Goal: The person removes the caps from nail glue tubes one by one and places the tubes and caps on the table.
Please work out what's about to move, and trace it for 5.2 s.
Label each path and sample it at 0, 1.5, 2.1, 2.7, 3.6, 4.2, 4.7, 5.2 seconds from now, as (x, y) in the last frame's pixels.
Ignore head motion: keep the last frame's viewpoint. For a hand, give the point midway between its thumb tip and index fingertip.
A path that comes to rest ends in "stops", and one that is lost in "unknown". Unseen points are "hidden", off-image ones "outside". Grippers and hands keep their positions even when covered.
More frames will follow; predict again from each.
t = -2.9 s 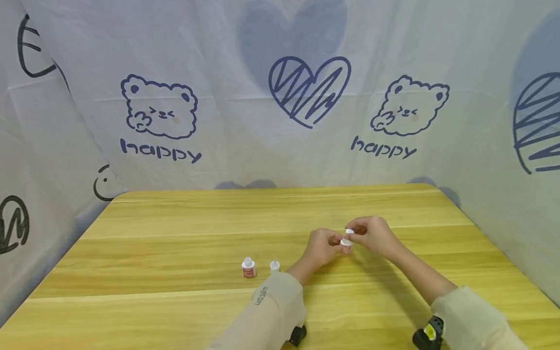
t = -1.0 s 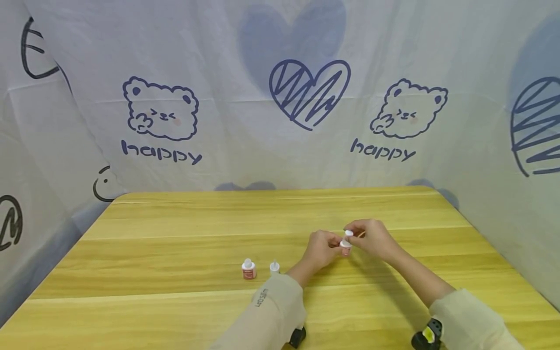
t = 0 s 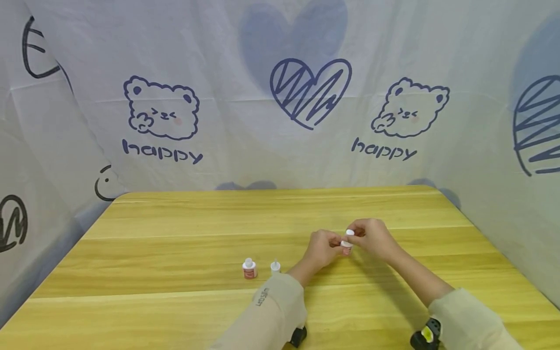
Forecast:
white glue cap with brush: (350, 234) (352, 230) (354, 228) (357, 230) (362, 235) (363, 241) (362, 244) (360, 246)
right hand: (341, 233) (342, 228) (345, 226) (347, 227) (354, 234) (354, 241) stops

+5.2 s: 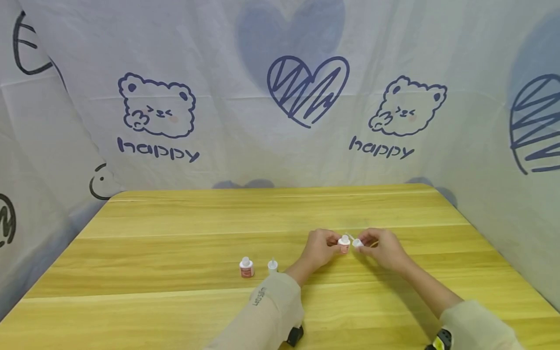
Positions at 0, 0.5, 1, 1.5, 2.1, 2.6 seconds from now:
left hand: (342, 243) (341, 242) (342, 242) (342, 242) (337, 225) (324, 204)

